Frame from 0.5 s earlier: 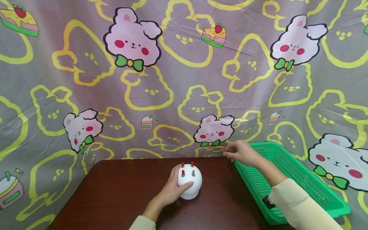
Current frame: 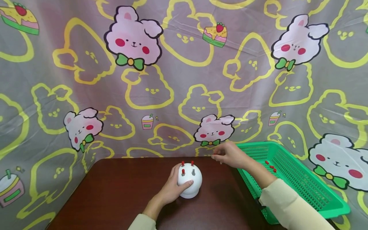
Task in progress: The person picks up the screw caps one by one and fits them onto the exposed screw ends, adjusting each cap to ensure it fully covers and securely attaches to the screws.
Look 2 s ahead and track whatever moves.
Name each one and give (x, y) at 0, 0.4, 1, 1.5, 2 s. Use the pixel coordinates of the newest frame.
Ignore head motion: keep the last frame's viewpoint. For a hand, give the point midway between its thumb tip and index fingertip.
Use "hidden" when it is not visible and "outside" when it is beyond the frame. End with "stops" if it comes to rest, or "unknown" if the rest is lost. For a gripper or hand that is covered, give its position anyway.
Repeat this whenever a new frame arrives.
small red screw cap: (213, 155) (204, 158) (195, 162) (193, 165) (193, 165)
right hand: (212, 159) (203, 162) (194, 166) (192, 169) (192, 170)

